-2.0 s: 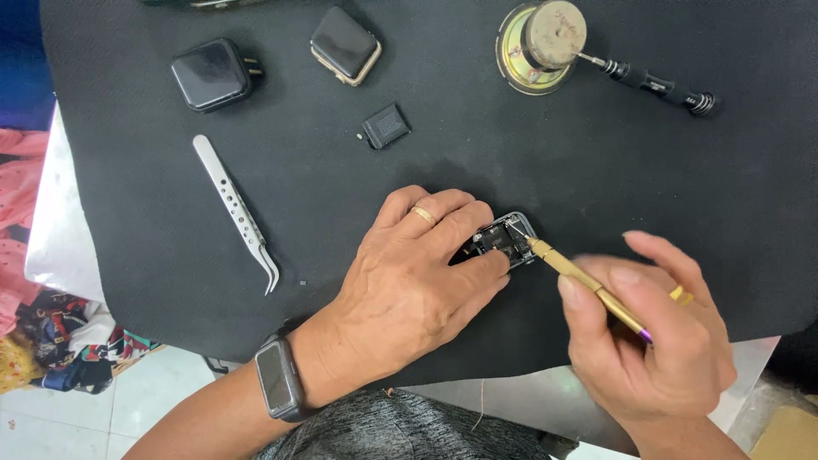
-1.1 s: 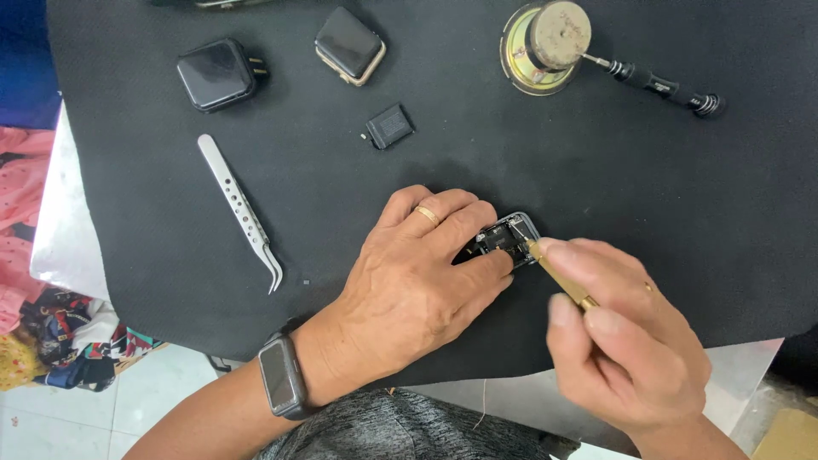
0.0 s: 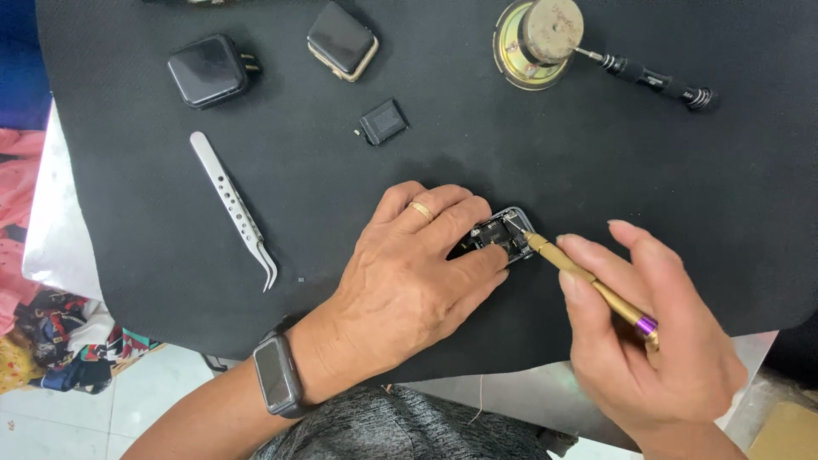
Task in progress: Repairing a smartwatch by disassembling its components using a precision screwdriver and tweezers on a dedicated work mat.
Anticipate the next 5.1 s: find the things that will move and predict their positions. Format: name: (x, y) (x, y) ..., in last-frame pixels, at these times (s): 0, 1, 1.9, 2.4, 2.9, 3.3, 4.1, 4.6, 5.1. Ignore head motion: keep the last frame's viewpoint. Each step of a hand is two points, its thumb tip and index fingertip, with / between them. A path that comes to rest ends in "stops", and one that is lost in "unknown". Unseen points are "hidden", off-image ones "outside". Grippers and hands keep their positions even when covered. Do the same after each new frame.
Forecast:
gold precision screwdriver: (588, 282) (580, 280) (585, 279) (567, 275) (569, 277) (580, 279) (584, 278) stops
right hand: (580, 255)/(622, 232) (599, 278)/(610, 271) (584, 262)/(569, 247) (572, 268)/(558, 267) (562, 270)/(556, 275) (575, 262)/(568, 265) (578, 272)/(598, 283) (590, 248)/(583, 249) (582, 262)/(574, 234)

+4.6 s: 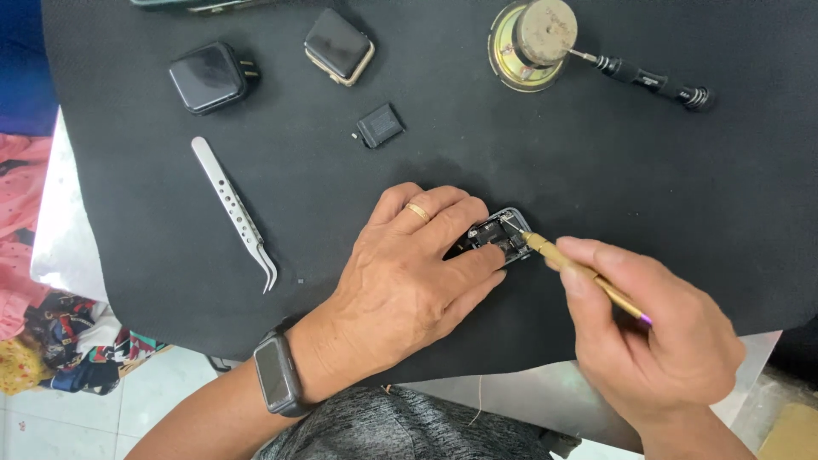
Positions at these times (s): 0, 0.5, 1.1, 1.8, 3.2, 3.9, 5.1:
right hand: (585, 248)/(578, 248) (577, 261)/(569, 233) (580, 253)/(574, 235) (592, 260)/(614, 252) (589, 259)/(592, 258) (599, 261)/(594, 255) (566, 235)/(570, 210)

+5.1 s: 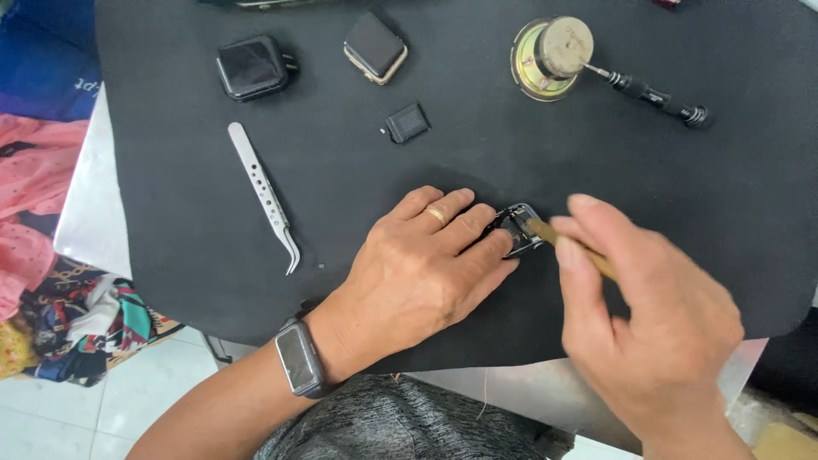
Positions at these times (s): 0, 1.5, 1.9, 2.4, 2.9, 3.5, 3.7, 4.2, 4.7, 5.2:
gold precision screwdriver: (591, 257) (584, 250) (581, 245) (595, 254) (586, 256) (601, 251) (583, 254) (614, 249) (611, 255) (608, 257)
right hand: (578, 228)/(584, 204) (575, 229)/(580, 211) (575, 236)/(588, 207) (578, 220)/(581, 213) (579, 234)/(561, 221) (585, 220)/(604, 215) (568, 242)/(561, 219) (605, 209)/(629, 205) (599, 215)/(617, 213) (600, 218)/(613, 215)

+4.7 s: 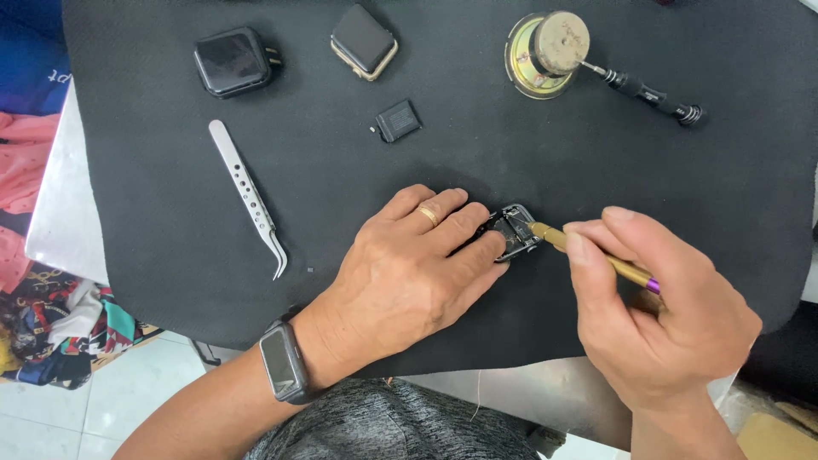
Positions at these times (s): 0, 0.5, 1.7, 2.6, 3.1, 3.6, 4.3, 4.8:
gold precision screwdriver: (603, 259) (601, 261) (588, 229) (587, 233) (591, 234) (592, 234) (661, 210) (651, 195)
open silver smartwatch case: (510, 231) (509, 233) (512, 228) (512, 228) (512, 228) (513, 228) (513, 238) (512, 253)
left hand: (509, 254)/(492, 239) (508, 256)/(493, 242) (511, 256)/(495, 236) (507, 252)/(494, 236) (508, 251)/(493, 236) (513, 260)/(495, 236) (514, 269)/(503, 253) (516, 261)/(515, 226)
right hand: (591, 218)/(610, 217) (592, 221)/(605, 219) (577, 219)/(591, 163) (560, 206)/(571, 177) (555, 205)/(558, 188) (567, 222)/(571, 172) (681, 173)/(746, 145) (658, 169)/(682, 112)

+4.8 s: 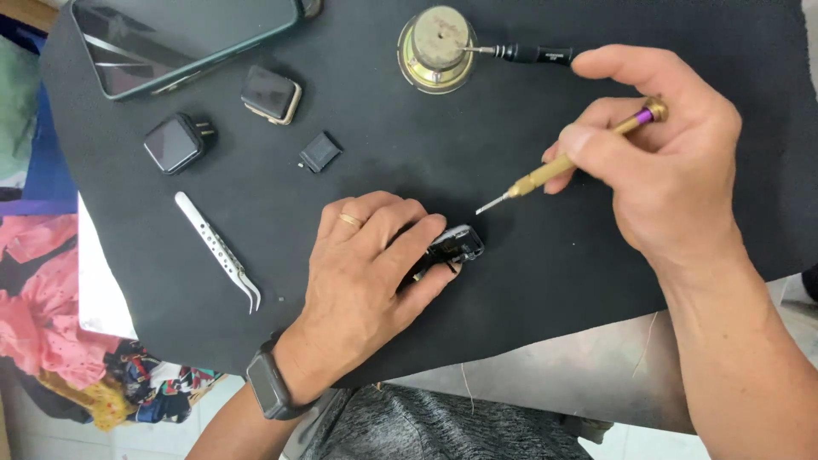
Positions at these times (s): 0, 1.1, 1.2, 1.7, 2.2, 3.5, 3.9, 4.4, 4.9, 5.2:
gold precision screwdriver: (573, 160) (574, 252) (566, 263) (537, 265) (558, 297) (532, 174) (522, 201) (426, 227) (455, 254) (455, 254)
open silver smartwatch case: (452, 248) (457, 258) (457, 260) (460, 257) (455, 277) (397, 220) (375, 169) stops
small black watch battery: (320, 152) (320, 152) (320, 152) (320, 152) (320, 152) (320, 152) (320, 152) (323, 150) (263, 212) (334, 174)
gold smartwatch with black screen: (271, 95) (271, 95) (271, 95) (271, 95) (271, 95) (271, 95) (271, 95) (270, 95) (246, 100) (246, 100)
left hand: (451, 257)/(438, 224) (427, 263)/(446, 242) (419, 261)/(447, 246) (424, 262)/(443, 243) (425, 270)/(448, 269) (350, 219)/(359, 242) (288, 163)/(282, 133) (333, 160)/(298, 170) (247, 234)/(257, 214) (303, 190)/(322, 179)
right hand: (572, 132)/(576, 68) (589, 168)/(596, 98) (581, 177)/(596, 105) (561, 187)/(568, 125) (560, 195)/(559, 142) (566, 118)/(567, 70) (532, 173)/(538, 137) (446, 192)/(453, 194) (378, 210)/(360, 231) (395, 222)/(376, 217)

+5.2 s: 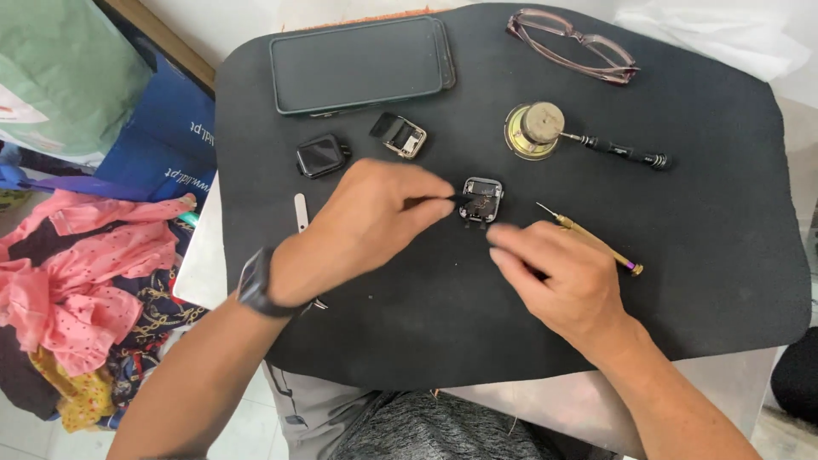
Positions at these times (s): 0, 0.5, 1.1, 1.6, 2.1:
small black watch battery: (460, 199) (480, 203) (477, 203) (478, 205) (483, 214)
left hand: (437, 206)/(451, 201) (473, 196)/(465, 208) (467, 210)/(480, 192) (466, 236)/(484, 162) (472, 226)/(502, 184)
right hand: (495, 244)/(485, 237) (498, 226)/(504, 205) (500, 221)/(491, 200) (507, 217)/(500, 195) (508, 230)/(510, 190)

